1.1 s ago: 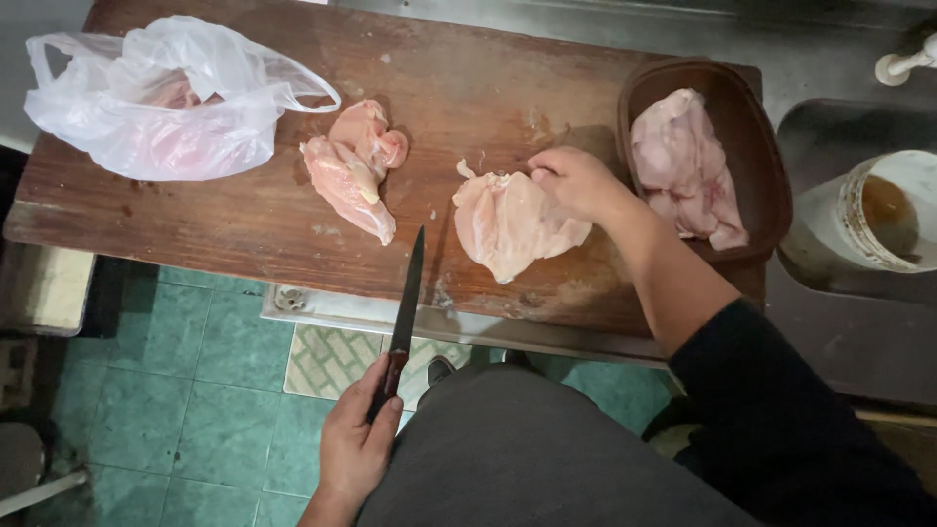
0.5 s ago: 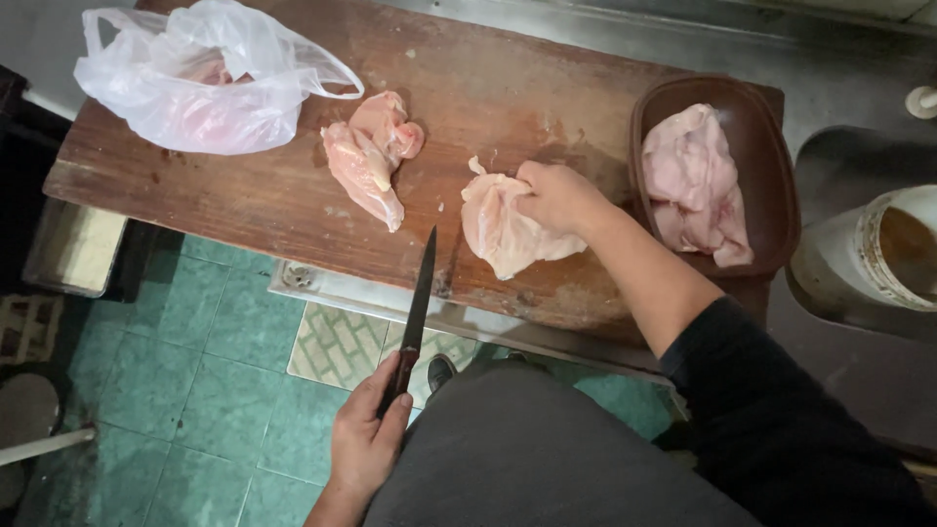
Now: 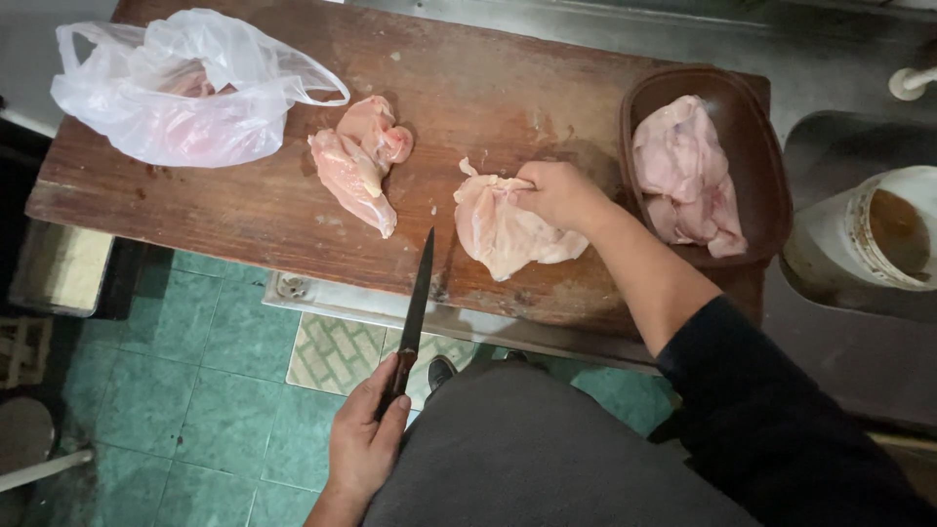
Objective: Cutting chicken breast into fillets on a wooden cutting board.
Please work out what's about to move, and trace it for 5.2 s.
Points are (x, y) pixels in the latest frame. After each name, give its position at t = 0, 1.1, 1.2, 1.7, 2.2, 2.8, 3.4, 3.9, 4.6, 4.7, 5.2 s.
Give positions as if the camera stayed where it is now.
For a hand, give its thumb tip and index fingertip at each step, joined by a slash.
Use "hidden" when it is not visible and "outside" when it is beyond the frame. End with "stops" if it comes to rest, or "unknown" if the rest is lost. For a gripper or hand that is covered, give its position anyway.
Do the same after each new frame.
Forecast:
kitchen knife with dark handle: (414, 322) (398, 320) (394, 321) (386, 325) (387, 323) (452, 288) (480, 274) (477, 268) (468, 289) (471, 276) (475, 254)
large flat chicken fillet: (515, 225) (504, 227) (503, 227) (514, 230) (514, 220) (524, 222) (531, 221) (530, 231) (523, 231) (522, 234) (549, 258)
left hand: (404, 400)/(391, 356) (386, 397)/(373, 354) (383, 400)/(369, 357) (378, 405)/(364, 360) (380, 405)/(366, 363) (438, 355)/(435, 314) (471, 331)/(465, 287) (482, 330)/(471, 281) (461, 364)/(456, 319) (466, 339)/(460, 294) (467, 309)/(467, 264)
right hand: (513, 198)/(520, 192) (476, 202)/(478, 178) (473, 202)/(479, 175) (485, 222)/(448, 192) (486, 232)/(482, 227) (565, 187)/(563, 167) (576, 202)/(577, 170) (493, 234)/(489, 210) (507, 226)/(525, 186) (513, 227)/(532, 202) (555, 259)/(555, 253)

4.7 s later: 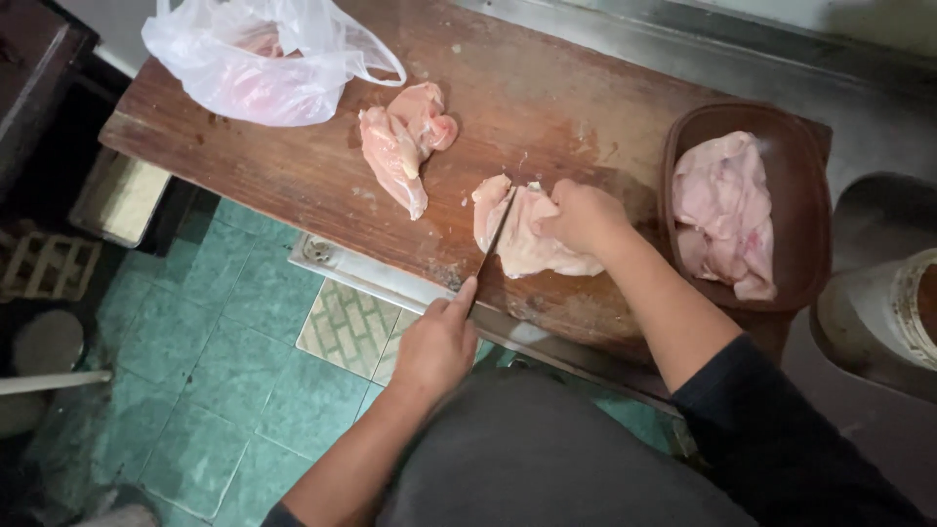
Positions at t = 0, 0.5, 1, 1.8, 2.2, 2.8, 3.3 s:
kitchen knife with dark handle: (485, 265) (492, 245) (497, 245) (414, 282) (381, 303) (397, 286) (295, 250)
large flat chicken fillet: (543, 236) (565, 264) (786, 233) (738, 233) stops
small chicken strip: (489, 208) (489, 208) (489, 208) (489, 208) (477, 218) (551, 182) (537, 176)
left hand: (468, 325)/(471, 281) (474, 297)/(483, 253) (468, 304)/(478, 260) (403, 349)/(393, 308) (378, 373)/(368, 336) (374, 357)/(367, 314) (270, 314)/(265, 276)
right hand: (535, 227)/(559, 206) (570, 265)/(571, 259) (776, 230)/(767, 219) (511, 207)/(500, 177) (479, 220)/(479, 203) (546, 197)/(546, 183) (338, 123)/(343, 99)

